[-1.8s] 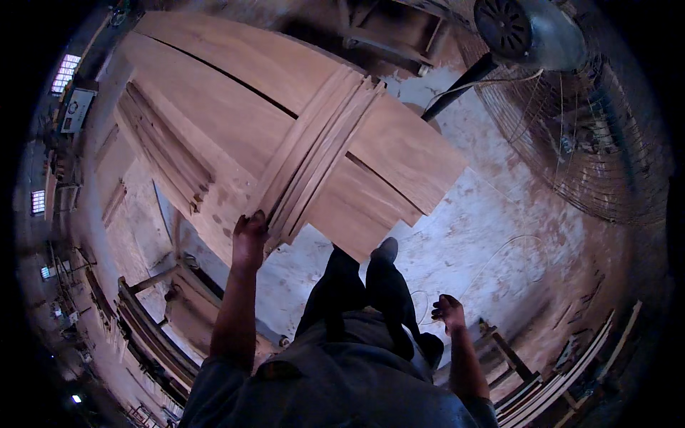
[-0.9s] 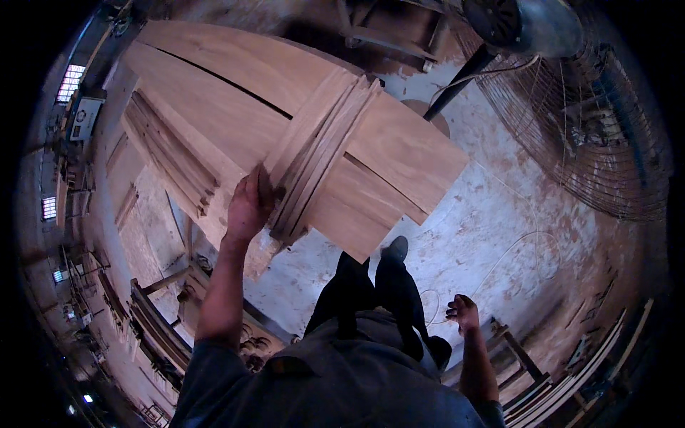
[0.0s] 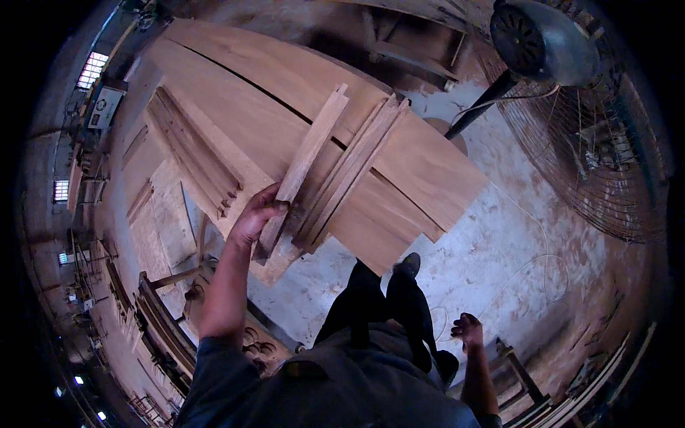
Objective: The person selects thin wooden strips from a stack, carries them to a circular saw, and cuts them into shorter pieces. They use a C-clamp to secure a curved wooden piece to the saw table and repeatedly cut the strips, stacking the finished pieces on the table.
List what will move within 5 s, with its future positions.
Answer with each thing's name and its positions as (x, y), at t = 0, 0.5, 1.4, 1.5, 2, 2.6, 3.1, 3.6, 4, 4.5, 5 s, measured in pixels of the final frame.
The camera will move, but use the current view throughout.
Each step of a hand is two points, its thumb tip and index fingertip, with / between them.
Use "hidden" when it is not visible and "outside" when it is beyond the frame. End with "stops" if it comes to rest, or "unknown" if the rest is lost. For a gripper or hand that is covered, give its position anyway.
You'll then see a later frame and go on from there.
bundle of long wooden strips: (305, 164) (310, 173) (349, 163) (350, 163) (355, 157) (353, 156) (281, 246) (272, 378) outside outside outside
left hand: (284, 209)/(290, 183) (275, 222)/(290, 201) (322, 183)/(305, 158) (321, 182)/(306, 157) (346, 194)/(325, 157) (356, 195)/(328, 152) (279, 315)/(275, 263) (304, 418)/(300, 388) outside outside outside
right hand: (464, 315)/(460, 315) (463, 315)/(460, 314) (462, 318)/(458, 319) (463, 317)/(458, 317) (463, 315)/(458, 315) (458, 313)/(455, 313) (473, 288)/(470, 290) (476, 252)/(477, 252) (413, 263)/(417, 258) (339, 292)/(348, 293) (323, 310)/(329, 306)

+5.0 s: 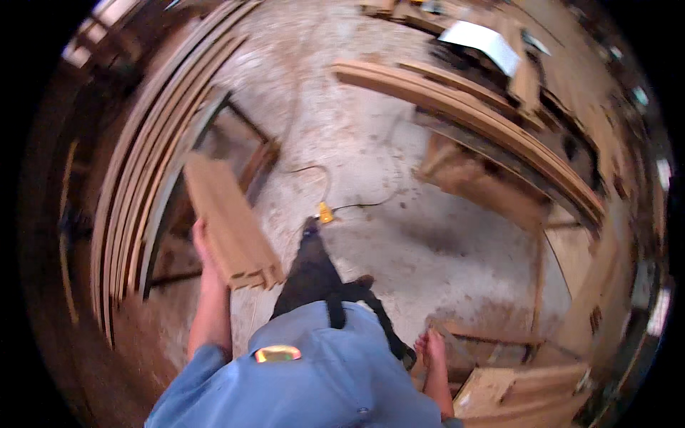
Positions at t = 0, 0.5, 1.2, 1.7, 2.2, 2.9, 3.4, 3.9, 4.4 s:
bundle of long wooden strips: (230, 223) (304, 115) (464, 395) outside outside outside outside hidden hidden
left hand: (201, 217)/(222, 206) (278, 117)/(292, 127) (440, 385)/(462, 367) outside outside (429, 249)/(425, 240) (309, 281)/(298, 279) (343, 304)/(337, 301) (344, 270)/(328, 257)
right hand: (429, 330)/(424, 333) (388, 292)/(384, 290) (347, 380)/(343, 375) (329, 395)/(327, 392) (333, 409)/(333, 406) (366, 411)/(363, 407) (422, 383)/(414, 386) (440, 336)/(441, 332) (545, 265)/(539, 261)

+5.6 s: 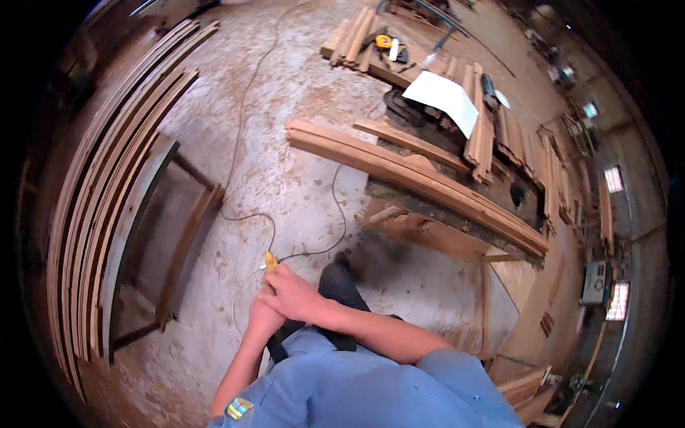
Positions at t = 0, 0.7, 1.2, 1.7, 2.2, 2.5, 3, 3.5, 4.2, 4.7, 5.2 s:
white sheet of paper: (443, 100) (443, 100) (446, 105) (448, 128) (419, 123) (428, 119) (408, 160) stops
left hand: (290, 298)/(280, 285) (237, 174)/(229, 159) (235, 139)/(234, 135) (247, 120)/(250, 118) (283, 80)/(290, 79) (297, 78)/(306, 77) (283, 63)/(291, 63) (278, 60)/(285, 62) (296, 55)/(302, 56) (331, 49)/(331, 50) (321, 41)/(327, 46)
right hand: (265, 295)/(269, 287) (350, 120)/(348, 122) (447, 123)/(441, 126) (459, 162)/(457, 165) (448, 167)/(449, 169) (448, 169)/(448, 172) (421, 208)/(417, 212) (419, 223)/(414, 235) (356, 130)/(354, 137) (343, 99)/(343, 107) (364, 75)/(364, 81)

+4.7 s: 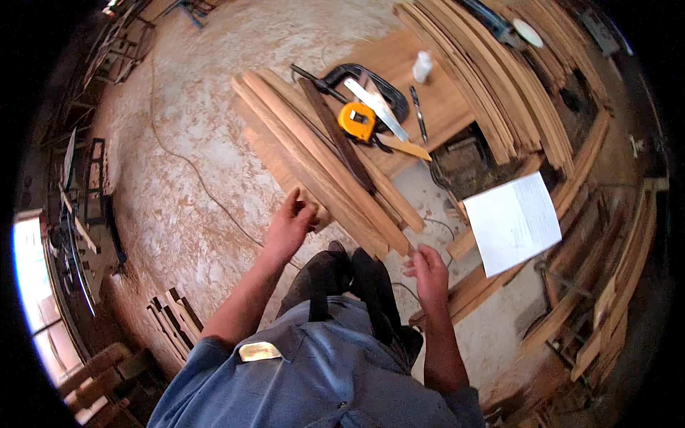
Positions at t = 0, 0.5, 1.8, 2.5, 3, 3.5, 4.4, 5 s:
left hand: (312, 206)/(300, 190) (290, 216)/(294, 199) (199, 69)/(206, 67) outside outside outside outside outside
right hand: (418, 254)/(417, 247) (442, 253)/(438, 246) (228, 79)/(249, 69) outside outside outside outside outside

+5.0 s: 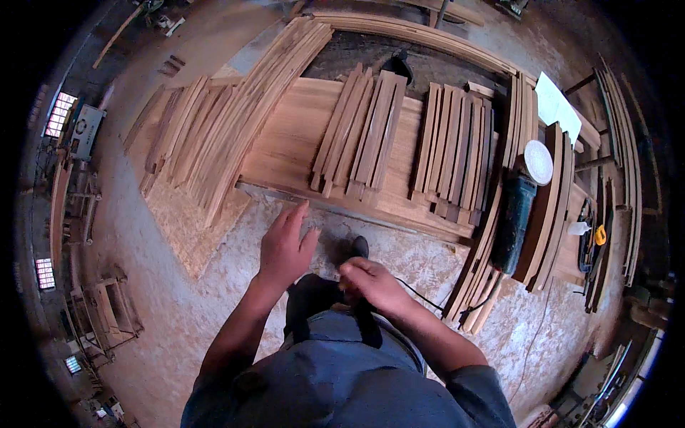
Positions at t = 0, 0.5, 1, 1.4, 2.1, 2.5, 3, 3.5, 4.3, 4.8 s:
small bundle of short wooden strips: (342, 128) (342, 128) (348, 121) (335, 124) (328, 115) stops
left hand: (316, 234)/(305, 205) (344, 179)/(326, 140) (349, 175)/(330, 133) (321, 156)/(322, 134) (315, 168)/(305, 134) (315, 166)/(305, 133) (313, 164)/(303, 132) (310, 164)/(302, 131) (409, 196)/(421, 163) (407, 185)/(416, 155)
right hand: (345, 267)/(340, 275) (370, 246)/(373, 246) (366, 199)/(393, 185) (359, 187)/(392, 168) (346, 176)/(387, 158) (348, 175)/(386, 160) (350, 190)/(386, 172) (415, 214)/(417, 211) (425, 215)/(424, 207) (419, 209)/(420, 203)

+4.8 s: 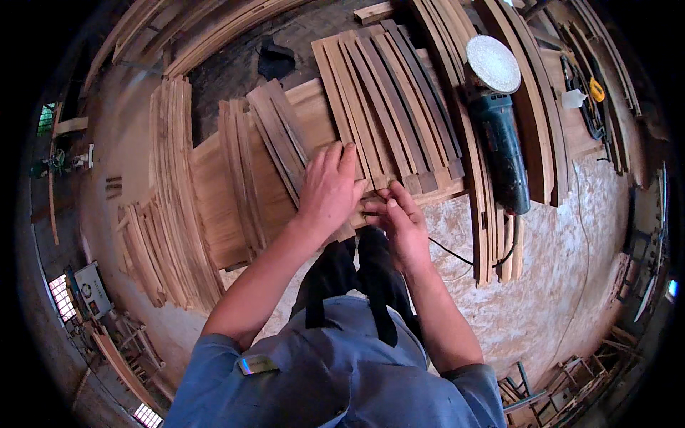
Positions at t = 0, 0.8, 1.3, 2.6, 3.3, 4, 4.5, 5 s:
bundle of light wooden strips: (351, 110) (351, 110) (352, 111) (258, 215) (275, 234) (490, 396) (527, 399) (561, 379)
bundle of dark wooden strips: (410, 103) (410, 103) (410, 103) (409, 123) (397, 258) (488, 395) (523, 403) (544, 396)
left hand: (362, 182)/(350, 145) (351, 170)/(336, 143) (370, 151)/(329, 117) (268, 279)/(259, 222) (266, 302)/(272, 238) (447, 405)/(475, 383) (507, 401)/(518, 388) (554, 378)/(555, 368)
right hand: (390, 200)/(390, 184) (390, 197)/(389, 182) (394, 210)/(407, 184) (386, 161)/(436, 125) (401, 309)/(397, 266) (451, 412)/(479, 394) (501, 410)/(513, 403) (537, 404)/(537, 393)

